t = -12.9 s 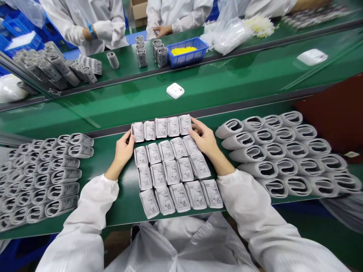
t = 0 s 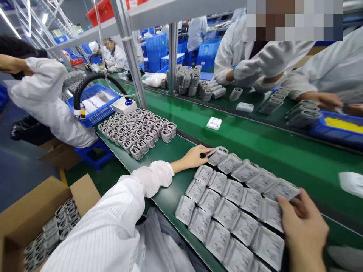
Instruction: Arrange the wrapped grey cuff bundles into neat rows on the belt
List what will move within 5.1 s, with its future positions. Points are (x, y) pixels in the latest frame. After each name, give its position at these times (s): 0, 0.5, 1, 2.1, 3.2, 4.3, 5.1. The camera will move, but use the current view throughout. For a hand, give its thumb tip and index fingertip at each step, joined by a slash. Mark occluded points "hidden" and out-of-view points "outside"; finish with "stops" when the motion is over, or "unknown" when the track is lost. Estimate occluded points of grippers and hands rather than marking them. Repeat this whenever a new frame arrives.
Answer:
row of five grey cuff bundles: (246, 172) (240, 166) (242, 164) (247, 163) (245, 163) stops
left hand: (208, 158)/(214, 148) (208, 154)/(204, 152) (209, 151)/(203, 151) (215, 151)/(204, 150) stops
right hand: (272, 193)/(297, 186) (272, 189)/(285, 181) (275, 188)/(283, 181) (288, 192)/(293, 179) (278, 188)/(288, 179) (276, 187)/(283, 177) (278, 188)/(285, 179)

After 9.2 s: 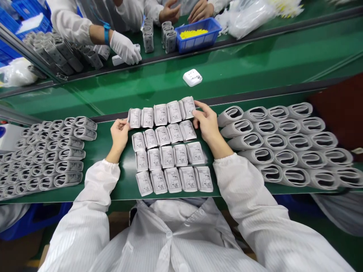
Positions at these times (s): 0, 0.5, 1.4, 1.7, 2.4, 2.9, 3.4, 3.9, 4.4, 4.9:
left hand: (129, 122)/(125, 125) (125, 120)/(120, 125) (127, 120)/(123, 123) (127, 119)/(123, 123) (137, 126)/(128, 120) (132, 124)/(124, 109) (133, 124)/(128, 110) (131, 123)/(127, 110) stops
right hand: (191, 111)/(189, 101) (190, 111)/(187, 104) (188, 112)/(191, 100) (189, 110)/(191, 103) (182, 114)/(191, 114) (190, 109)/(191, 106) (189, 112)/(187, 101) (192, 109)/(189, 104) stops

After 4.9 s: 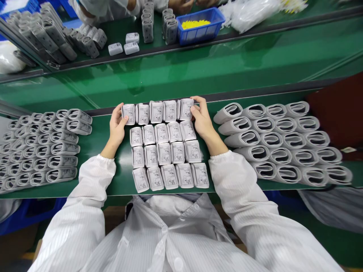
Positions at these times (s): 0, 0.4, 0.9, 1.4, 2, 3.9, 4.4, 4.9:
left hand: (127, 117)/(122, 103) (127, 117)/(123, 104) (127, 117)/(123, 103) (128, 117)/(123, 104) (131, 121)/(127, 112) unknown
right hand: (191, 106)/(188, 99) (191, 106)/(188, 99) (190, 106)/(188, 99) (190, 105)/(188, 98) (190, 108)/(190, 94) (181, 118)/(187, 103) (181, 118)/(189, 103) (184, 114)/(190, 100)

